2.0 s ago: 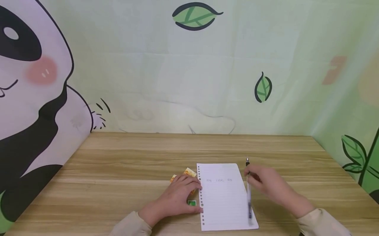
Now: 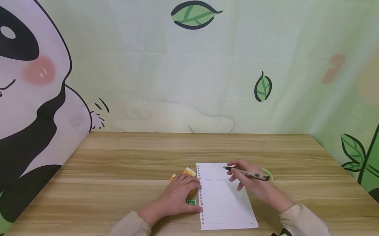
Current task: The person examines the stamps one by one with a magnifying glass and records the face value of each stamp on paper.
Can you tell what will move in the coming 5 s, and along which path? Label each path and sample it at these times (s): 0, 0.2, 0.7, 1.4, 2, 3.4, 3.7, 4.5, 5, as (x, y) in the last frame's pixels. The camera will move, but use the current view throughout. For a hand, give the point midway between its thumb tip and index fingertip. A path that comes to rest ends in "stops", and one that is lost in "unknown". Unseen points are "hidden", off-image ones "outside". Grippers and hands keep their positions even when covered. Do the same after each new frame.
black and clear pen: (246, 173) (245, 174) (237, 178) (237, 179) (236, 181) (238, 180) (238, 180) (239, 178) (242, 178)
right hand: (224, 165) (221, 167) (211, 170) (211, 176) (212, 177) (215, 176) (215, 177) (218, 176) (218, 175)

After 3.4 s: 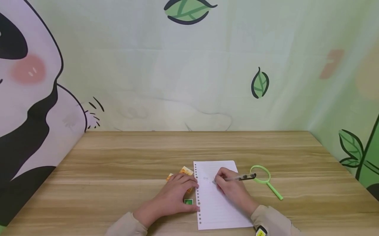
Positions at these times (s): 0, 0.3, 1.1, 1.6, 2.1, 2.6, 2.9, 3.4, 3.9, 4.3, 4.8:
black and clear pen: (235, 178) (235, 178) (236, 177) (239, 176) (238, 177) (238, 176) (239, 176) (239, 176) (240, 174) (244, 174) (244, 174)
right hand: (212, 175) (212, 176) (215, 175) (216, 174) (215, 174) (216, 175) (217, 174) (216, 175) (218, 174) (218, 173) (218, 169)

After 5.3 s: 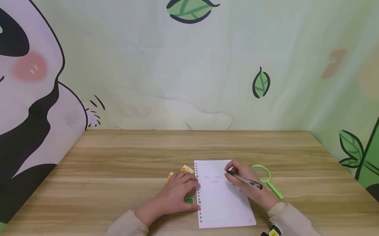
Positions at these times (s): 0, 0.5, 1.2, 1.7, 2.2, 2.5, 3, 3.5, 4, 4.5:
black and clear pen: (244, 180) (251, 176) (249, 181) (246, 185) (250, 184) (254, 186) (252, 194) (252, 196) stops
left hand: (197, 191) (195, 186) (187, 175) (184, 170) stops
right hand: (220, 168) (225, 167) (235, 164) (241, 160) (240, 160) (240, 158) (238, 167) (237, 171) stops

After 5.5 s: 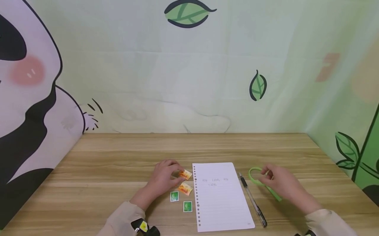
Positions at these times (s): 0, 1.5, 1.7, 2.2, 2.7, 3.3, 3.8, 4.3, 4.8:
green magnifying glass: (260, 179) (260, 179) (261, 179) (257, 167) (241, 158) (213, 160) (198, 167) (193, 173) (191, 176)
right hand: (252, 173) (262, 186) (263, 185) (260, 174) (245, 165) (221, 165) (208, 171) (204, 175) (203, 176)

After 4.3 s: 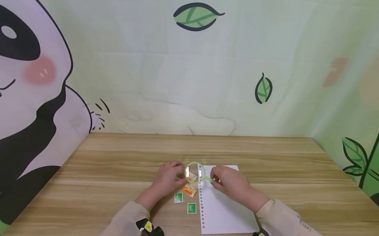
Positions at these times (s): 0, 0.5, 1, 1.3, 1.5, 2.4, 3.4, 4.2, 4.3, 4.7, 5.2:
green magnifying glass: (198, 174) (197, 177) (197, 177) (201, 175) (204, 172) (239, 163) (266, 179) (270, 184) (270, 184) (269, 180) (269, 180)
left hand: (185, 172) (184, 172) (184, 171) (186, 172) (187, 171) (198, 181) (200, 190) stops
right hand: (209, 176) (208, 178) (208, 178) (212, 176) (215, 174) (244, 171) (267, 186) (269, 192) (269, 192) (268, 184) (255, 181)

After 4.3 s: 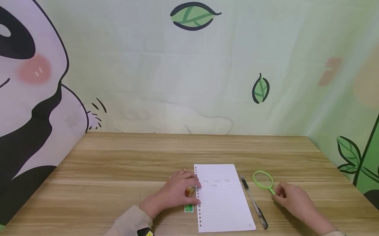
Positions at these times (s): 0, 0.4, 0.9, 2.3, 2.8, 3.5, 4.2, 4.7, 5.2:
black and clear pen: (253, 201) (253, 201) (253, 201) (254, 202) (255, 202) (248, 194) (242, 190) (252, 174) (253, 168)
right hand: (266, 190) (265, 183) (252, 180) (239, 184) (239, 182) (240, 175) (237, 177) (232, 170) (229, 165)

